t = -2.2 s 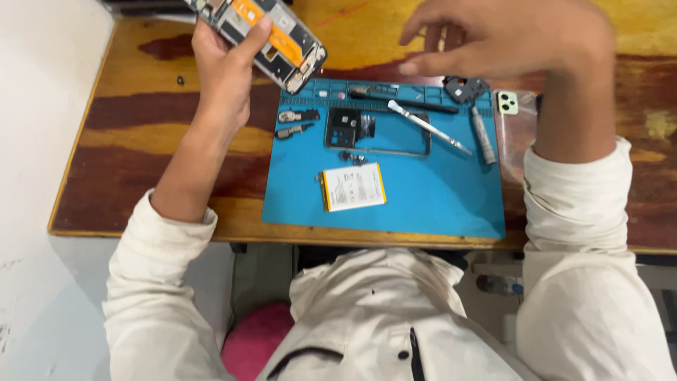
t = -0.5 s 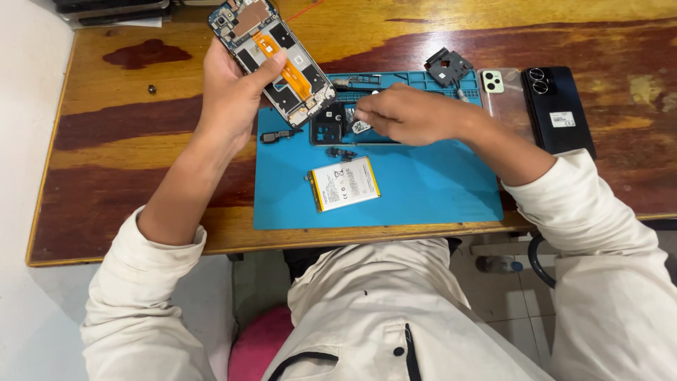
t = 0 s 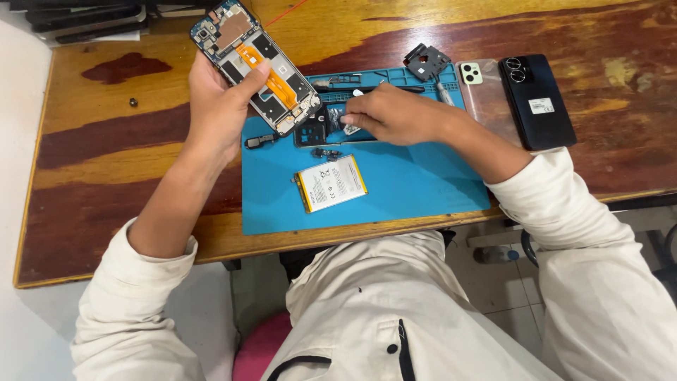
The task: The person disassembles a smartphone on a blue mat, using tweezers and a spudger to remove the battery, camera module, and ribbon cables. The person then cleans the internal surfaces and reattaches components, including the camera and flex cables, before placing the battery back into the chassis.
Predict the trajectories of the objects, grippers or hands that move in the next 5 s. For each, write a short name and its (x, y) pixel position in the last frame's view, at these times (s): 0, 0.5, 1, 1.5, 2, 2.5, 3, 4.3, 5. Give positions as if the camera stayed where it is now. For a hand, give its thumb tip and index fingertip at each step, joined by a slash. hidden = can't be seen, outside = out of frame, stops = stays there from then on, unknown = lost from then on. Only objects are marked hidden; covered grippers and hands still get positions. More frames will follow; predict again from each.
small black and silver cover bracket: (353, 128) (360, 114) (365, 101) (350, 102) (337, 86) (349, 79) (357, 114) hidden hidden
small charging port circuit board: (326, 153) (326, 153) (326, 153) (326, 153) (326, 153) (326, 153) (326, 153) (329, 114) (331, 116)
left hand: (268, 61)/(245, 37) (272, 67)/(250, 39) (274, 70)/(253, 45) (276, 71)/(253, 46) (275, 67)/(251, 41) (275, 68)/(251, 42) (257, 56)/(235, 33) (249, 47)/(222, 27) (261, 57)/(233, 30)
right hand: (339, 119)/(353, 121) (347, 113)/(359, 104) (352, 123)/(358, 95) (347, 110)/(349, 96) (344, 105)/(348, 94) (356, 89)/(362, 85) (346, 132)/(355, 118) (342, 112)/(341, 107) (345, 98)/(336, 101)

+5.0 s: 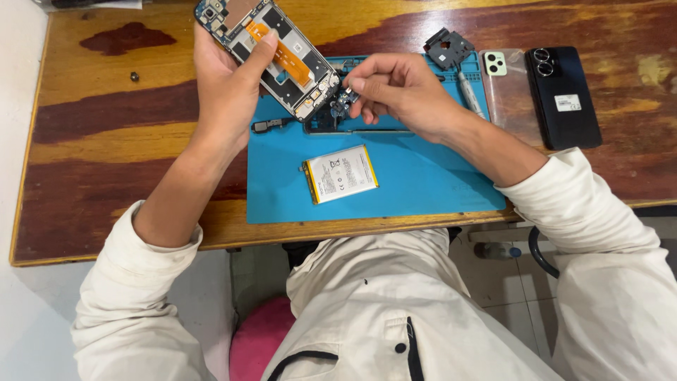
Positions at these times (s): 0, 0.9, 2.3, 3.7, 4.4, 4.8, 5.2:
opened phone chassis with orange flex cable: (268, 51) (270, 51) (280, 26) (280, 27) (283, 31) (291, 37) (302, 52)
small charging port circuit board: (343, 103) (345, 97) (333, 89) (332, 85) (334, 88) stops
left hand: (271, 35)/(243, 3) (281, 51)/(216, 6) (317, 92)/(243, 4) (322, 95)/(249, 14) (321, 92)/(272, 19) (321, 88)/(289, 34) (318, 86)/(300, 54)
right hand: (358, 84)/(348, 86) (352, 97)/(342, 96) (347, 84)/(352, 72) (345, 81)/(345, 93) (347, 82)/(344, 96) (346, 85)/(347, 101) (347, 80)/(349, 105)

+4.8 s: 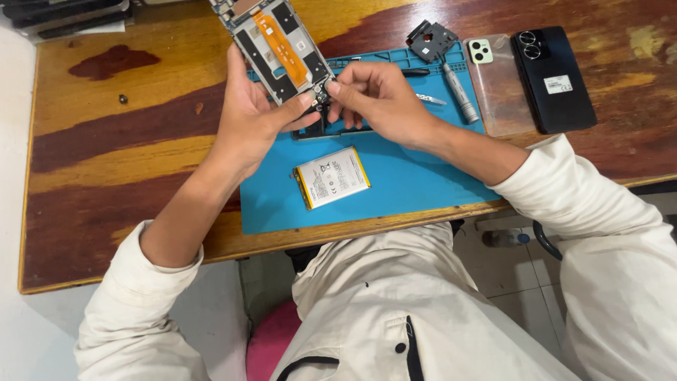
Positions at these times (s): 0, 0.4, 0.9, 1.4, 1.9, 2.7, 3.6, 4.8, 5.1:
opened phone chassis with orange flex cable: (273, 44) (285, 59) (288, 56) (285, 55) (266, 37) (273, 45) (324, 124) (334, 138) (334, 138)
small charging port circuit board: (322, 94) (321, 94) (326, 99) (328, 104) (317, 81) (325, 88) (363, 77) (355, 87) (355, 87)
left hand: (307, 92)/(271, 41) (304, 90)/(285, 60) (314, 98)/(290, 59) (318, 103)/(288, 57) (302, 82)/(263, 41) (307, 93)/(265, 35) (299, 108)/(313, 87) (309, 120)/(318, 96) (309, 117)/(318, 96)
right hand: (333, 87)/(335, 102) (333, 81)/(337, 106) (327, 92)/(335, 113) (332, 104)/(345, 119) (355, 61)/(343, 80) (339, 82)/(337, 81) (356, 47)/(342, 64) (350, 61)/(341, 81) (350, 61)/(341, 80)

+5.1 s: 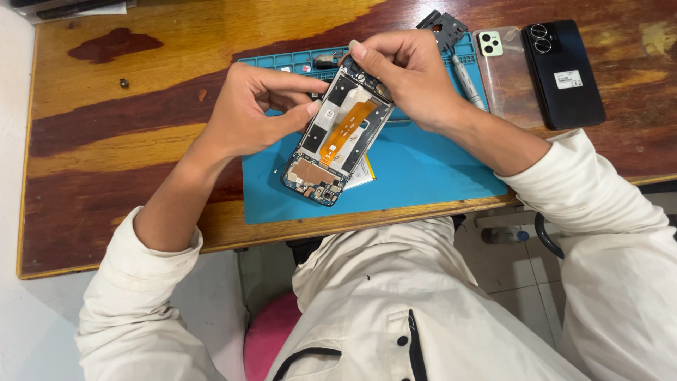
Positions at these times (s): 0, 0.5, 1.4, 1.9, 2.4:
small charging port circuit board: (362, 77) (361, 81) (355, 87) stops
left hand: (314, 107)/(324, 86) (318, 100)/(324, 93) (326, 85)/(332, 80) (331, 87)/(336, 82) (335, 86)/(339, 84)
right hand: (357, 50)/(347, 70) (354, 56)/(343, 72) (354, 65)/(338, 75) (353, 86)/(342, 79) (355, 89)/(347, 83)

